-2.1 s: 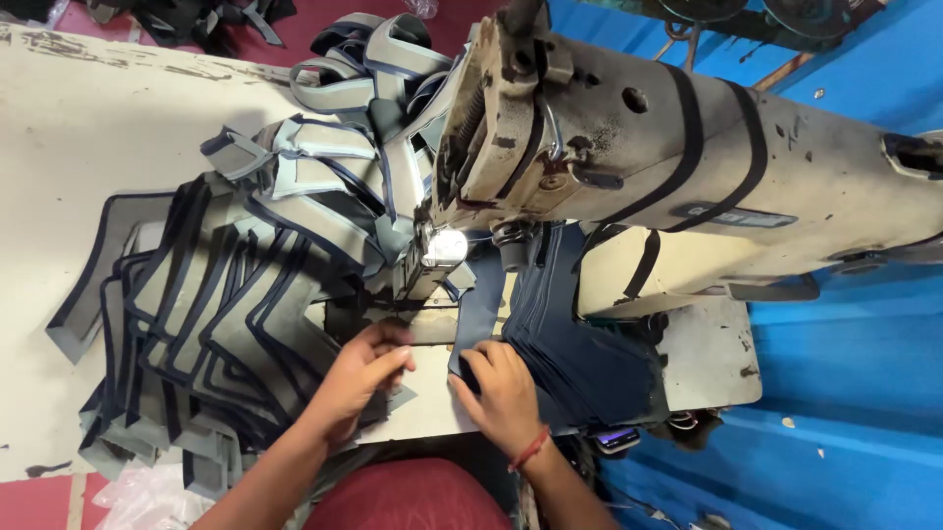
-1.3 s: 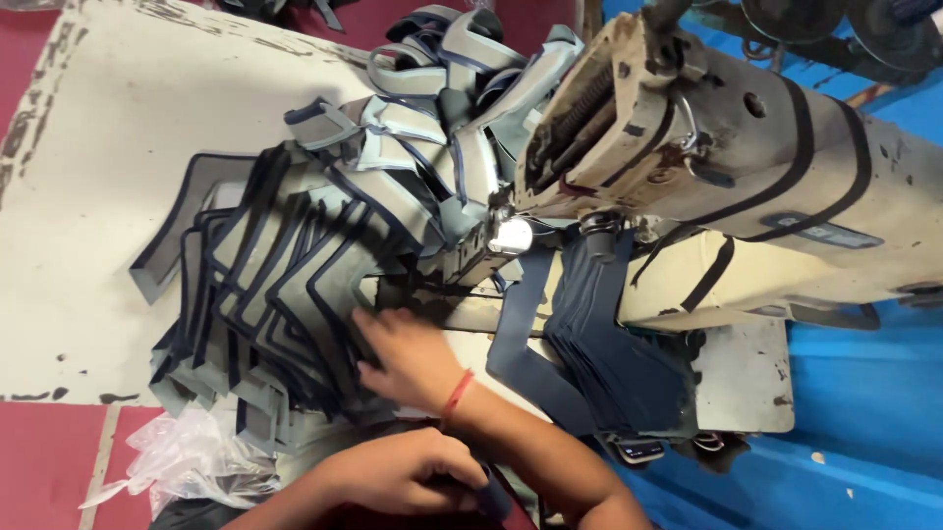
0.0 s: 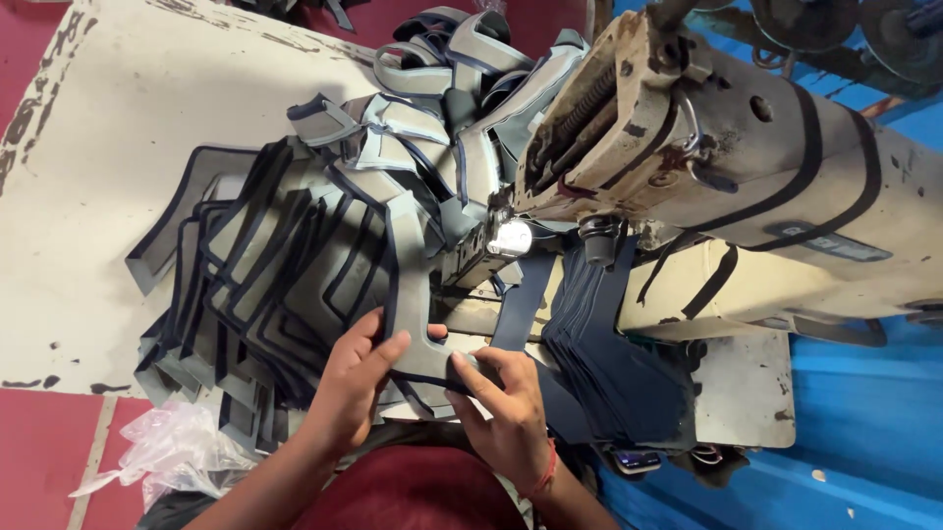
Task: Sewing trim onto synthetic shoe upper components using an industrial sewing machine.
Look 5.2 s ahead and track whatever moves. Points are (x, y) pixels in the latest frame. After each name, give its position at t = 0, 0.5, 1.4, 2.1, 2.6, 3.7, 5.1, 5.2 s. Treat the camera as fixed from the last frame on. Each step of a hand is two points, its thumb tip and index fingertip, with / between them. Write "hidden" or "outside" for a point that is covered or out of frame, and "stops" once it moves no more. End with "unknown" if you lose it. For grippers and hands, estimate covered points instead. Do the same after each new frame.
gray L-shaped shoe piece with navy trim: (414, 342) (416, 330) (467, 394) (453, 381) (477, 342) (491, 257) (479, 156) (476, 158)
left hand: (395, 324)/(427, 319) (403, 340)/(418, 324) (496, 266)/(504, 254) (484, 251)/(485, 230) (481, 291)/(495, 294) (474, 254)/(470, 225) (456, 180)/(454, 181) (446, 187)/(456, 188)
right hand: (455, 393)/(454, 356) (446, 358)/(442, 342) (482, 424)/(477, 433) (475, 408)/(470, 420) (512, 352)/(502, 365) (508, 279)/(496, 273) (475, 284)/(462, 291) (435, 352)/(430, 347)

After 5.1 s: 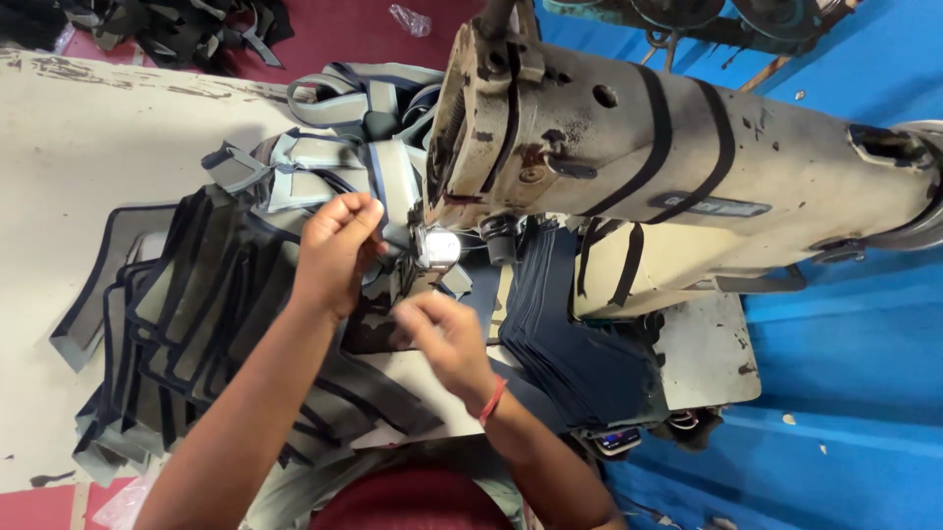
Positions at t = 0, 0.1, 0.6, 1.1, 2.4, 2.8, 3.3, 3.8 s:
gray L-shaped shoe piece with navy trim: (320, 328) (320, 328) (320, 328) (320, 328) (331, 382) (333, 387) (338, 457) (408, 428)
navy L-shaped lining piece: (483, 317) (483, 317) (461, 358) (393, 383) hidden hidden hidden hidden
left hand: (373, 212)/(372, 213) (363, 220)/(375, 219) (427, 377)/(436, 361) (402, 434)/(415, 416) (336, 371)/(364, 357) (338, 377)/(366, 372) (310, 319)/(331, 317) (412, 302)/(412, 277)
right hand: (409, 309)/(400, 318) (383, 383)/(380, 379) (475, 369)/(474, 367) (418, 387)/(422, 381) (400, 429)/(388, 393) (388, 420)/(385, 377) (391, 453)/(395, 451) (448, 454)/(446, 463)

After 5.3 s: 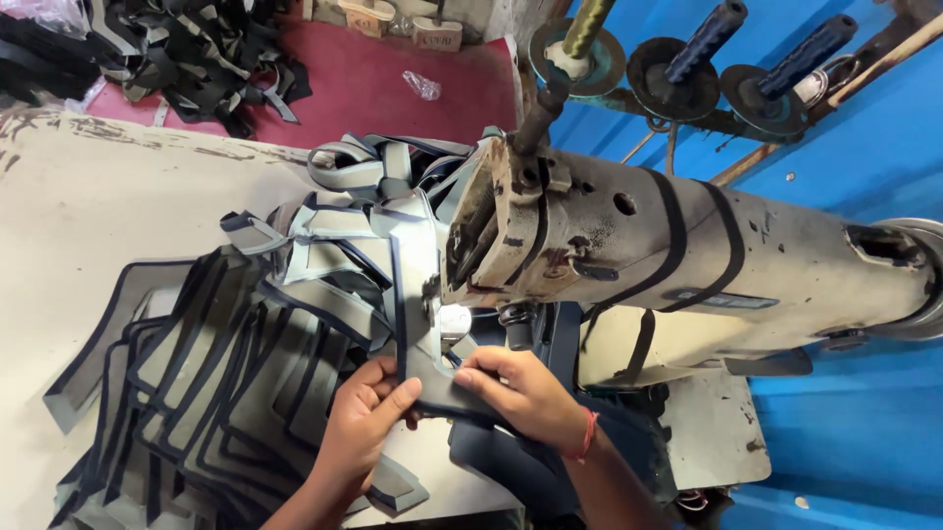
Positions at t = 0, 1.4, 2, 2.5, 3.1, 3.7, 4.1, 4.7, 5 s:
gray L-shaped shoe piece with navy trim: (427, 375) (417, 318) (415, 282) (410, 239) (395, 243) stops
navy L-shaped lining piece: (474, 442) (474, 442) (474, 442) (474, 442) (469, 419) (538, 396) (455, 425) (458, 415) (455, 416)
left hand: (415, 385)/(419, 369) (405, 349)/(398, 354) (392, 340)/(391, 333) (392, 272)/(394, 267) (428, 431)/(435, 412) (457, 484)/(465, 446) (445, 439)/(458, 424) (454, 428)/(458, 417) (459, 428)/(453, 422)
right hand: (462, 378)/(463, 387) (437, 355)/(430, 359) (435, 344)/(425, 348) (422, 367)/(408, 374) (472, 438)/(474, 431) (564, 424)/(562, 420) (457, 444)/(456, 440) stops

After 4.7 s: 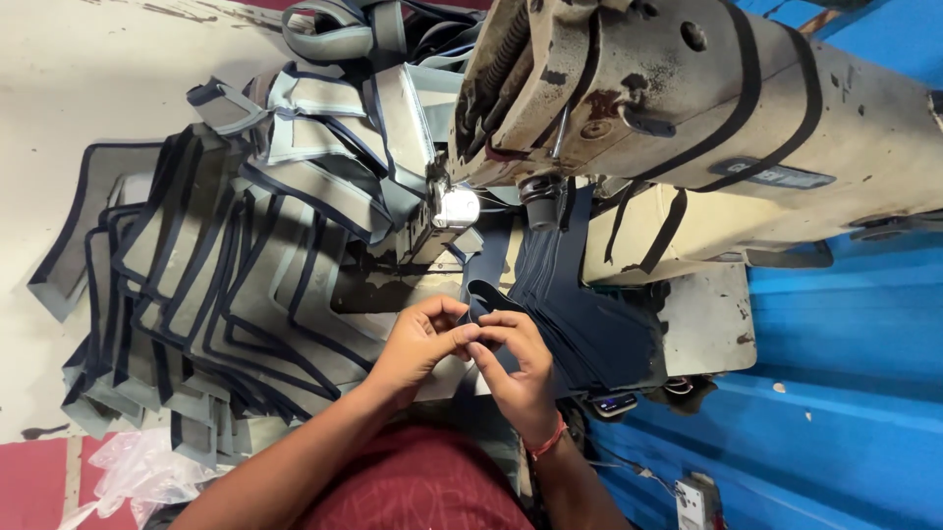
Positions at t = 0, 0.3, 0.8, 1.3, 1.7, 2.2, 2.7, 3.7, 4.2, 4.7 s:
navy L-shaped lining piece: (483, 309) (482, 309) (494, 305) (559, 311) (478, 333) (418, 347) (390, 367) (393, 388) (401, 377) (413, 376)
navy L-shaped lining piece: hidden hidden hidden (489, 296) (480, 290) (464, 280) (438, 285) stops
left hand: (471, 328)/(474, 318) (477, 327)/(469, 322) (494, 336)/(481, 331) (498, 308)/(487, 305) (462, 351)/(433, 294) (404, 378)/(424, 390) (390, 388)/(385, 361) (380, 381)/(387, 350) (399, 383)/(390, 366) (371, 350)/(373, 324)
right hand: (473, 348)/(479, 332) (476, 345)/(478, 334) (504, 341)/(502, 336) (608, 299)/(604, 301) (574, 333)/(587, 343) (422, 403)/(426, 389) (420, 402)/(431, 394) (424, 418)/(428, 407) (434, 395)/(437, 386) (469, 379)/(473, 372)

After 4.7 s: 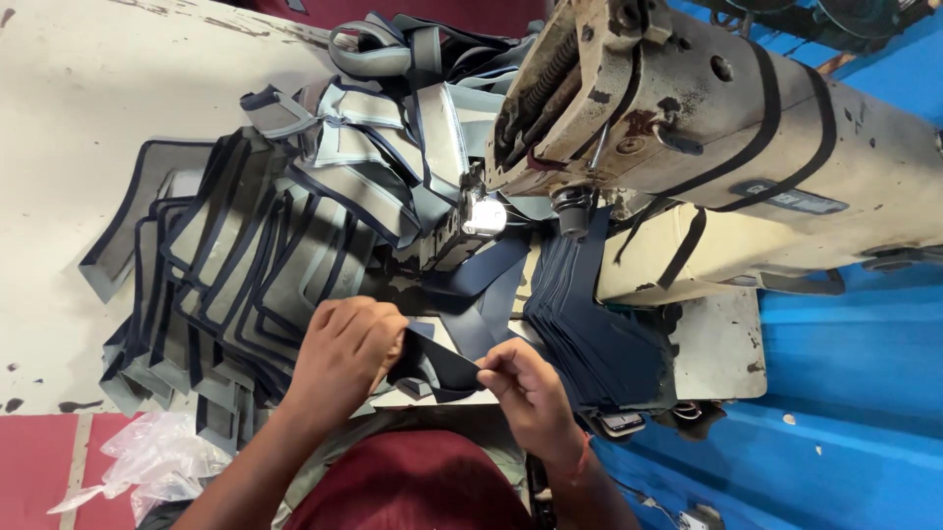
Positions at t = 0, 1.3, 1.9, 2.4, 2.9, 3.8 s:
gray L-shaped shoe piece with navy trim: (346, 280) (346, 280) (346, 280) (423, 292) (386, 330) (389, 398)
navy L-shaped lining piece: (435, 365) (429, 325) (468, 488) (373, 339) hidden hidden
left hand: (394, 339)/(398, 314) (423, 377)/(420, 346) (443, 519)/(440, 492) (377, 339)/(396, 328) (377, 321)/(406, 312) (344, 267)/(366, 262)
right hand: (483, 376)/(487, 369) (454, 377)/(447, 364) (373, 387)/(372, 339) (487, 367)/(464, 337) (448, 383)/(440, 347) (435, 400)/(434, 404)

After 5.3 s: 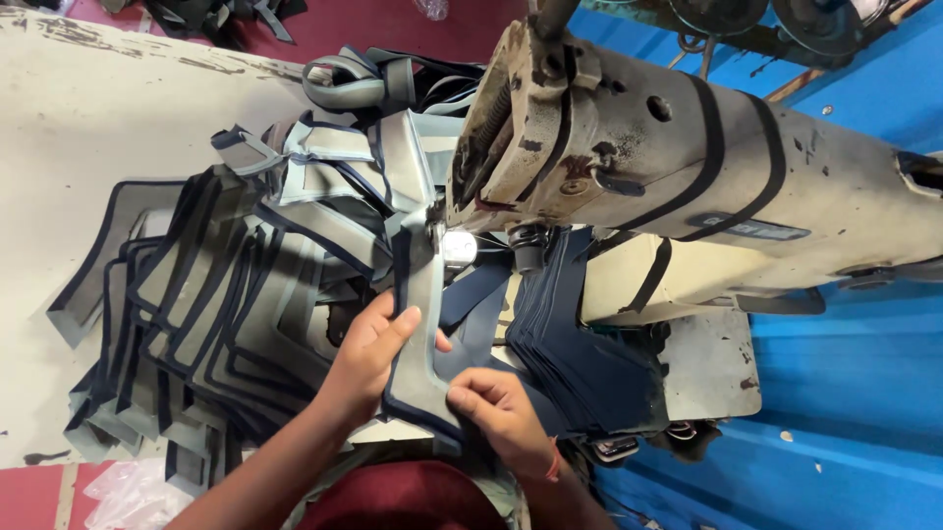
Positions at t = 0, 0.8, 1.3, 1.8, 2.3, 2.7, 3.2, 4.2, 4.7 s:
gray L-shaped shoe piece with navy trim: (415, 375) (428, 285) (419, 257) (413, 245) (411, 202) (409, 189) stops
gray L-shaped shoe piece with navy trim: (292, 327) (292, 327) (292, 327) (292, 327) (292, 327) (292, 327) (292, 327) (357, 370) (354, 367)
navy L-shaped lining piece: (464, 297) hidden hidden hidden hidden (444, 308) (454, 519) hidden hidden
left hand: (414, 310)/(433, 304) (409, 281)/(404, 275) (403, 281)/(402, 272) (393, 288)/(392, 279) (388, 212)/(385, 214) (418, 335)/(398, 304) outside/(464, 512) (325, 347)/(376, 343) (351, 368)/(373, 347)
right hand: (454, 393)/(449, 405) (461, 290)/(462, 300) (437, 301)/(432, 298) (435, 293)/(427, 300) (428, 294)/(412, 302) (414, 421)/(407, 420) (355, 381)/(352, 345) (417, 419)/(410, 380) (409, 419)/(402, 381)

